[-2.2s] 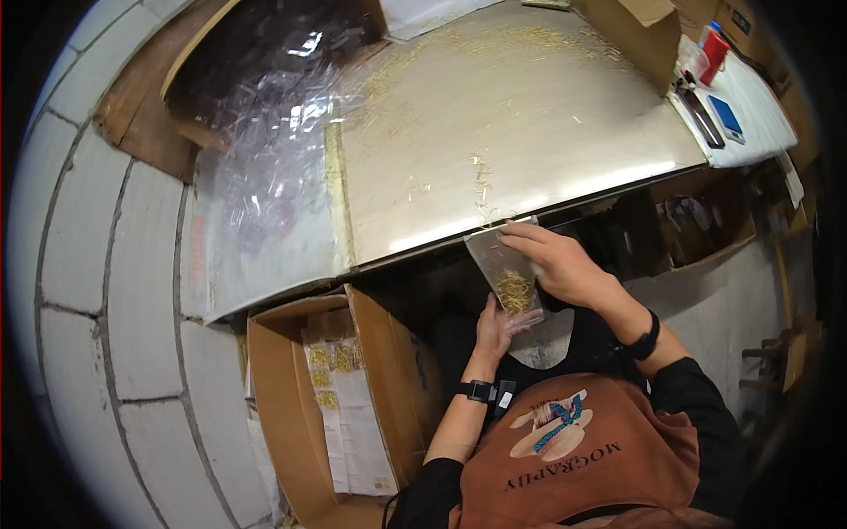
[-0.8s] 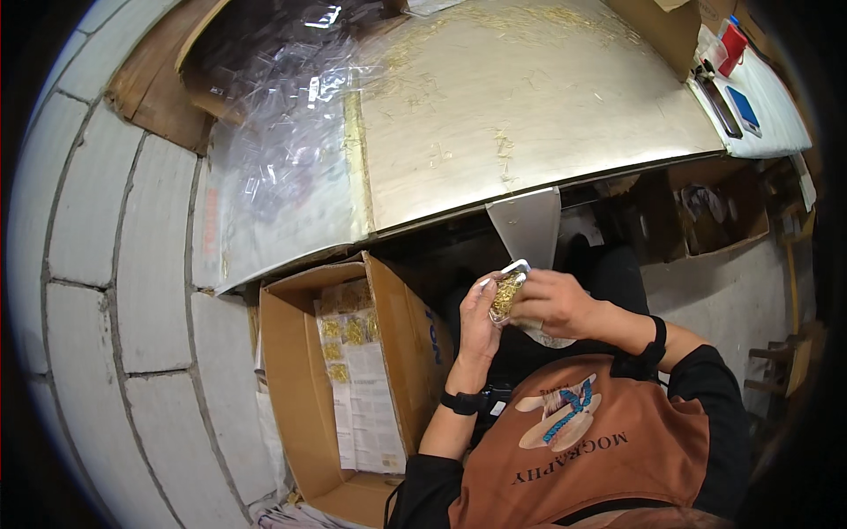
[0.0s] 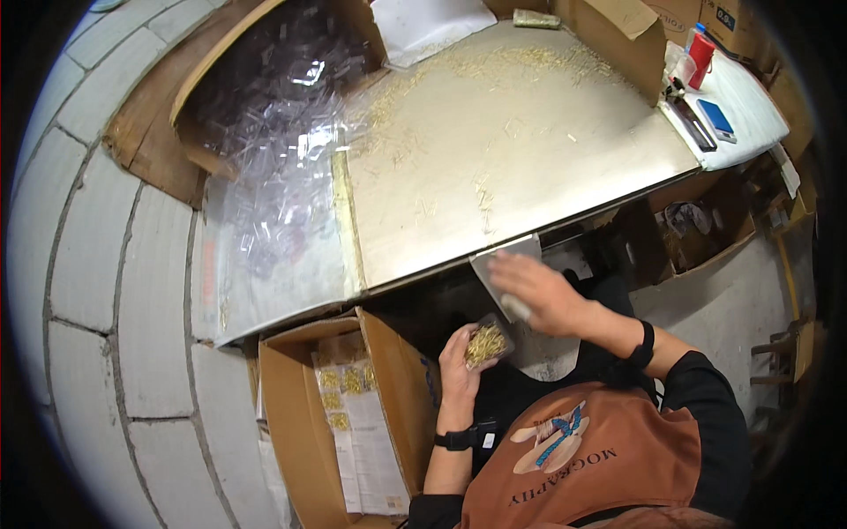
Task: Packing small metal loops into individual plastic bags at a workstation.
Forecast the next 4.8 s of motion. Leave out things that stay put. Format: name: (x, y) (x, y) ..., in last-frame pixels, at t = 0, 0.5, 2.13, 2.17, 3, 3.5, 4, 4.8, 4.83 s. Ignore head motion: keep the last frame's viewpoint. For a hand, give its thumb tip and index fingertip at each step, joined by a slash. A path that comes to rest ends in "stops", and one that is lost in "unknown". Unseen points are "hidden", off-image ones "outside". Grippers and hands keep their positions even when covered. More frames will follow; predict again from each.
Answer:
clear plastic box for gold loops: (487, 344) (522, 335) (514, 328) (514, 327) (455, 324) (327, 426) (356, 443) hidden hidden
left hand: (466, 332)/(476, 324) (496, 316)/(513, 315) (493, 308)/(510, 303) (493, 307)/(509, 303) (414, 317)/(441, 305) (313, 438)/(315, 431) (367, 440)/(360, 438) (344, 150)/(332, 147) (343, 147)/(329, 145)
right hand: (509, 306)/(492, 280) (481, 245)/(472, 225) (526, 314)/(521, 308) (525, 315)/(520, 308) (482, 318)/(467, 282) (545, 267)/(533, 252) (523, 286)/(511, 274) (383, 125)/(385, 108) (382, 134)/(383, 114)

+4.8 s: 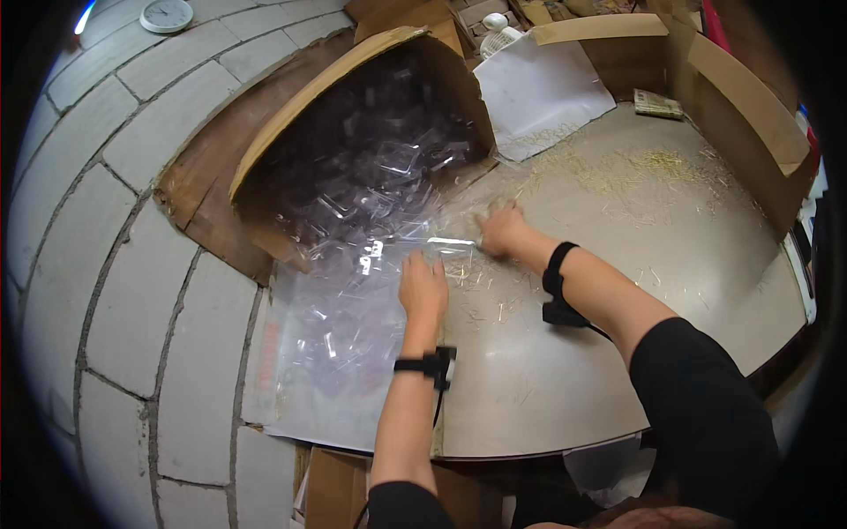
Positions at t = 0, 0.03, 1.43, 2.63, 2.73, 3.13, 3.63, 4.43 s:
clear plastic box for gold loops: hidden hidden hidden (451, 248) (430, 258) (428, 275) (421, 287) (554, 494)
left hand: (437, 267)/(423, 259) (436, 261)/(420, 253) (464, 283)/(453, 266) (462, 287)/(455, 283) (445, 289)/(440, 287) (438, 300)/(432, 296) (418, 296)/(411, 285) (542, 484)/(556, 477)
right hand: (485, 236)/(488, 210) (483, 247)/(486, 218) (554, 326)/(547, 295) (595, 329)/(587, 294) (596, 329)/(587, 293) (593, 329)/(590, 294) (573, 332)/(572, 297) (572, 346)/(569, 312)

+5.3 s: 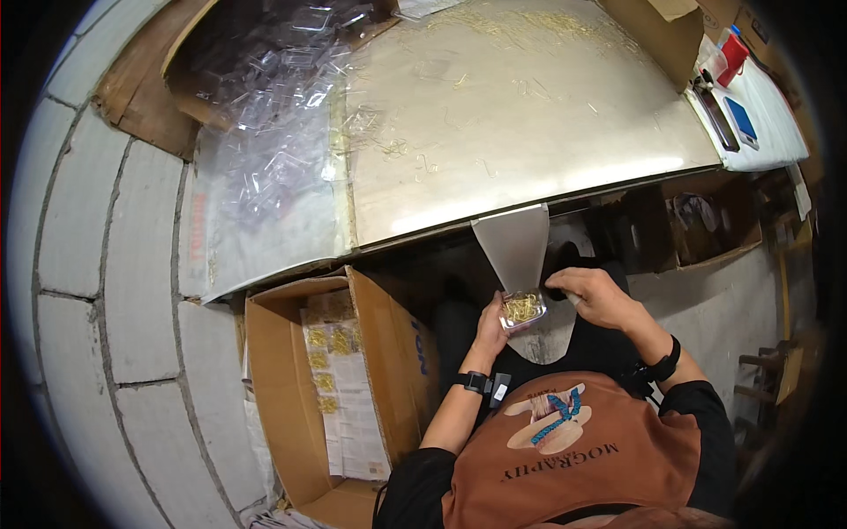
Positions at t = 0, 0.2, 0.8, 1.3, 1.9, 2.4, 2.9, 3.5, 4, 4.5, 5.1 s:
clear plastic box for gold loops: (523, 308) (508, 320) (475, 275) (480, 279) (485, 306) (483, 304) (467, 322) (491, 320) (516, 308) (521, 311) (509, 305)
left hand: (497, 292)/(519, 292) (487, 303)/(508, 304) (442, 283)/(458, 261) (452, 288)/(461, 266) (456, 286)/(483, 278) (462, 290)/(476, 282) (442, 315)/(458, 308) (472, 313)/(485, 306) (490, 287)/(508, 288) (496, 288)/(518, 291) (494, 301)/(509, 277)
right hand: (572, 296)/(551, 284) (563, 304)/(550, 293) (488, 327)/(486, 317) (493, 314)/(495, 317) (500, 299)/(495, 285) (493, 282)/(489, 276) (393, 160)/(381, 148) (459, 135)/(445, 122) (479, 184)/(469, 159) (573, 293)/(555, 277) (521, 309)/(506, 278)

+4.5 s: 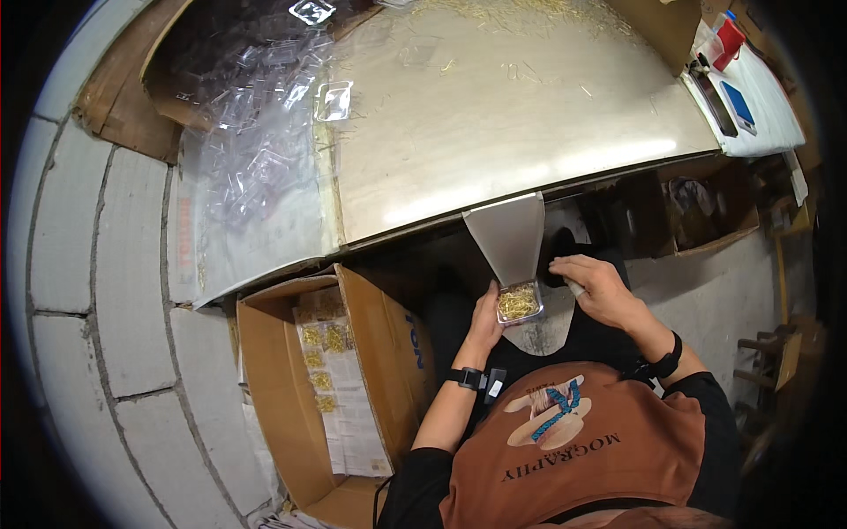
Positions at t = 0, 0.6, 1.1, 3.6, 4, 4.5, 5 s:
clear plastic box for gold loops: (519, 303) (507, 301) (500, 292) hidden hidden hidden hidden
clear plastic box for gold loops: hidden hidden hidden hidden (388, 59) (411, 89) (443, 301)
bunch of gold metal loops: hidden hidden hidden (617, 19) (571, 29) (537, 116) (498, 143)
left hand: (492, 280)/(515, 283) (491, 297)/(506, 271) (481, 285)/(491, 260) (334, 337)/(333, 330) (391, 67)/(380, 65) (392, 90)/(389, 92) (402, 292)/(428, 283)
right hand: (573, 286)/(554, 270) (520, 304)/(503, 273) (514, 317)/(493, 280) (617, 95)/(607, 61) (576, 49)/(584, 35) (553, 131)/(550, 103) (498, 120)/(494, 97)

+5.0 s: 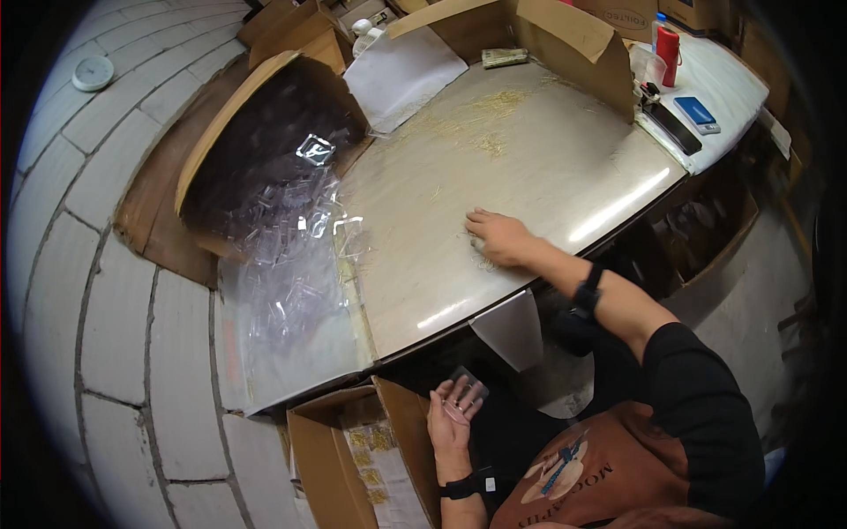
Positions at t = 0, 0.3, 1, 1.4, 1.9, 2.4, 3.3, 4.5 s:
clear plastic box for gold loops: (464, 395) (479, 413) (526, 386) (537, 387) (523, 393) (528, 387) (535, 376) (544, 394)
bunch of gold metal loops: (487, 250) (480, 257) (509, 359) (541, 387) (526, 397) (530, 387) (540, 373) (544, 394)
left hand: (428, 394)/(449, 384) (451, 408)/(471, 402) (503, 363)/(524, 359) (514, 372)/(529, 370) (513, 382)/(516, 380) (512, 384)/(514, 372) (508, 358)/(525, 351) (525, 380)/(541, 378)
right hand: (479, 233)/(472, 212) (615, 152)/(619, 138) (505, 353)/(484, 335) (545, 376)/(521, 373) (476, 169)/(476, 150) (509, 229)/(505, 205) (520, 362)/(498, 339) (543, 378)/(535, 372)

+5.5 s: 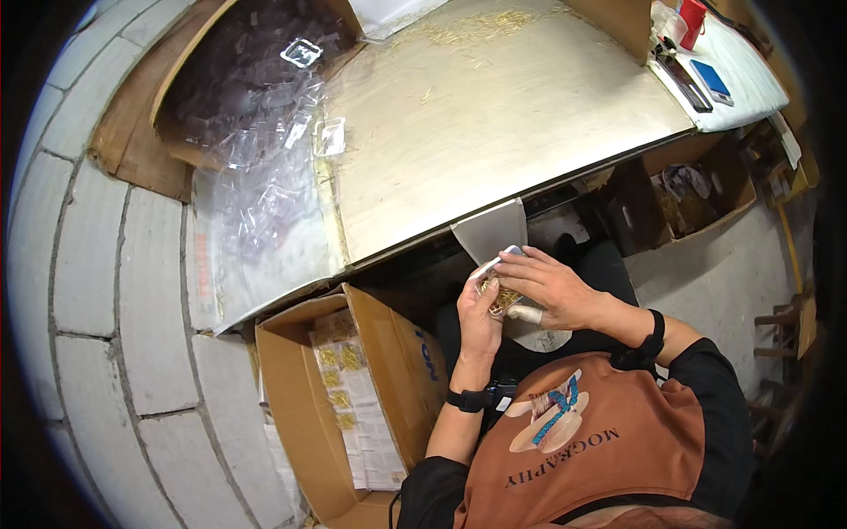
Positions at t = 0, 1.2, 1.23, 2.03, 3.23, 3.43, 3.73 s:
clear plastic box for gold loops: (502, 284) (513, 284) (512, 286) (498, 288) (483, 282) stops
bunch of gold metal loops: (503, 295) (513, 282) (511, 284) (497, 288) (481, 282) stops
left hand: (488, 276)/(492, 262) (486, 276)/(498, 264) (484, 277)/(496, 264) (472, 281)/(490, 267) (458, 273)/(472, 262) stops
right hand: (518, 313)/(498, 281) (514, 288)/(509, 236) (515, 289)/(510, 236) (508, 292)/(505, 281) (491, 266)/(496, 260) (492, 264)/(493, 258) (489, 271)/(492, 265)

